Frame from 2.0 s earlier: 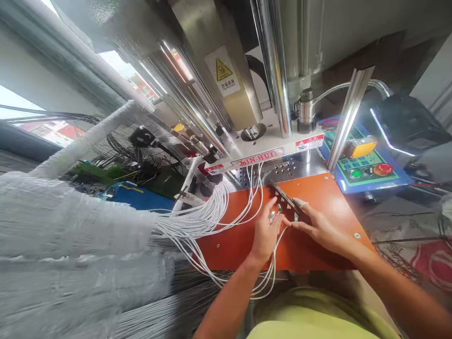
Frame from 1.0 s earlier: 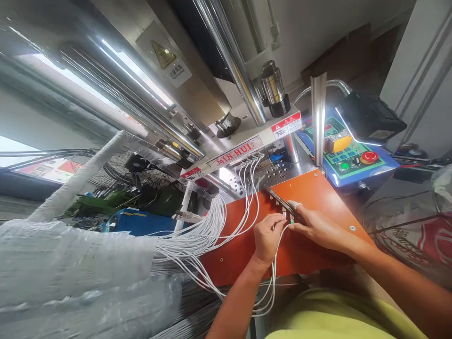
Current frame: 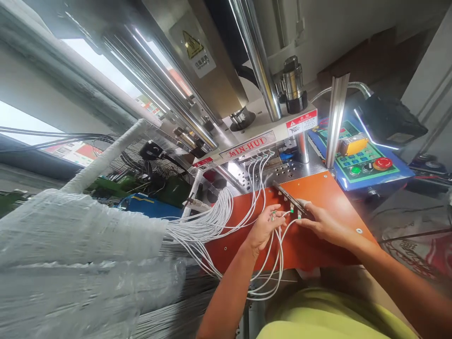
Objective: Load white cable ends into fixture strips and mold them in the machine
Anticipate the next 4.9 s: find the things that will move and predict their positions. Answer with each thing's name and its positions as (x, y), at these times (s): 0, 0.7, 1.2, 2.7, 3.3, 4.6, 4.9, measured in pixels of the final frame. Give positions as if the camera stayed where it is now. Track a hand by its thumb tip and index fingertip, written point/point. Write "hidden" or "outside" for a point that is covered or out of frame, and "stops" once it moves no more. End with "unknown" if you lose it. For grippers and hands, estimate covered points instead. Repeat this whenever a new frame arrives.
bunch of four white cables: (276, 258) (269, 255) (273, 252) (266, 250) stops
left hand: (286, 218)/(282, 207) (275, 208)/(276, 206) (284, 208)/(288, 207) (261, 204)/(260, 204) (273, 200)/(274, 199) (277, 200)/(281, 201) (276, 199)/(281, 200)

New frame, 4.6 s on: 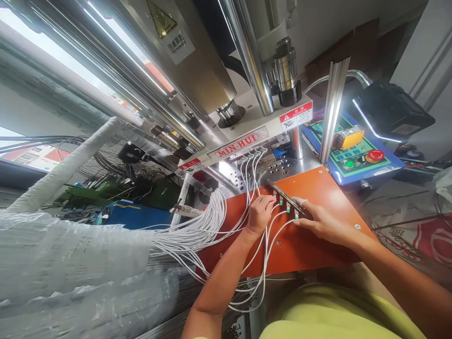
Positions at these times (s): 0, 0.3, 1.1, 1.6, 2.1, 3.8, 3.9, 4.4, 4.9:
metal fixture strip: (291, 202) (291, 202) (291, 216) (291, 216) (291, 216) (291, 216) (291, 216) (291, 216) (290, 210)
metal fixture strip: (254, 153) (254, 153) (254, 153) hidden hidden hidden (292, 172) (299, 179) (297, 181)
bunch of four white cables: (251, 186) (251, 186) (235, 177) (243, 174) (244, 169) (175, 201) (179, 200) hidden hidden
left hand: (273, 201)/(278, 201) (272, 200)/(277, 200) (256, 188)/(253, 182) (258, 170)/(257, 174) (258, 168)/(259, 173) (164, 181)/(164, 181) (168, 184)/(164, 187) (279, 205)/(286, 191) (277, 203)/(283, 195)
right hand: (296, 222)/(289, 206) (296, 222)/(289, 208) (275, 177)/(274, 166) (240, 155)/(244, 158) unknown

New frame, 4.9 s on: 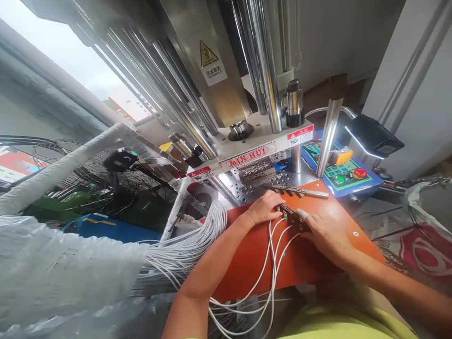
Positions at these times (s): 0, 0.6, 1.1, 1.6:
metal fixture strip: (297, 218) (260, 170) hidden hidden
bunch of four white cables: (273, 259) (259, 219) (254, 209) (252, 212)
left hand: (282, 213)/(287, 205) (252, 176)/(250, 170) (245, 171)/(241, 167) (240, 170)/(243, 167)
right hand: (304, 232)/(296, 214) (274, 172)/(270, 170) (260, 160)/(256, 154) (268, 166)/(265, 164)

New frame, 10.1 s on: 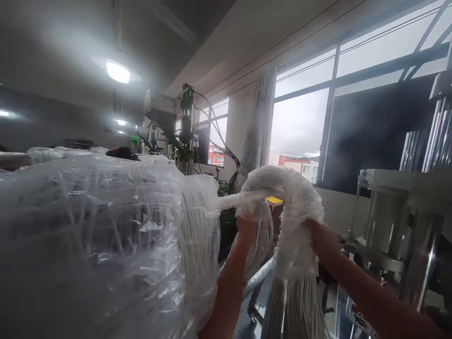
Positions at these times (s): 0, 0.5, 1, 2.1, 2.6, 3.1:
plastic-wrapped white cable bundle: (201, 235) (201, 235) (207, 242) (225, 276) (225, 280) (217, 255)

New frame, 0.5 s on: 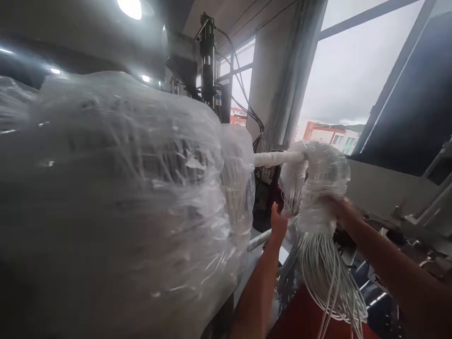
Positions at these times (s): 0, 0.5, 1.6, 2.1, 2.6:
plastic-wrapped white cable bundle: (238, 184) (239, 191) (255, 222) (259, 225) (250, 204)
left hand: (287, 213)/(279, 206) (229, 325)/(230, 310) (271, 332)/(257, 284) unknown

